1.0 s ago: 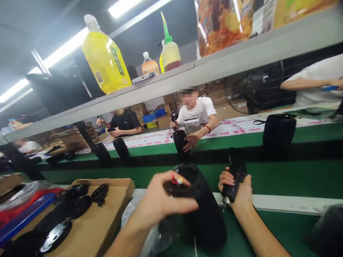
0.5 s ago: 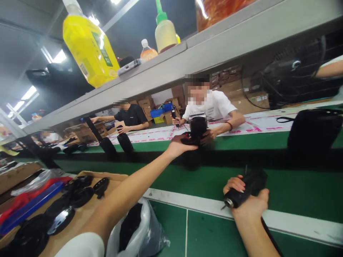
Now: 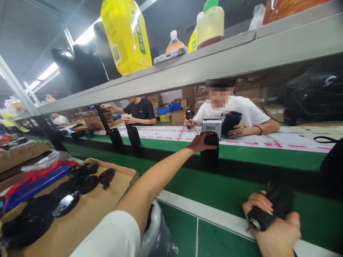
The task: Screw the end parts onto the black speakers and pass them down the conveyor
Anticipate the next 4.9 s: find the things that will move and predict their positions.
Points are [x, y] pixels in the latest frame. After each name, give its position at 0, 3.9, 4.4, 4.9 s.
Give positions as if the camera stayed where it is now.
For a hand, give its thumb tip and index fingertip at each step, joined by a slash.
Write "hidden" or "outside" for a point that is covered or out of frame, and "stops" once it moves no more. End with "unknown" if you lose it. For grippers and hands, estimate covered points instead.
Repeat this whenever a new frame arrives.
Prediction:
black cylindrical speaker: [210, 149] [242, 155] stops
black electric screwdriver: [271, 208] [257, 207] [258, 211] [264, 210]
right hand: [284, 210]/[268, 197] [280, 206]/[258, 196] [279, 206]/[258, 198] [281, 207]/[259, 198]

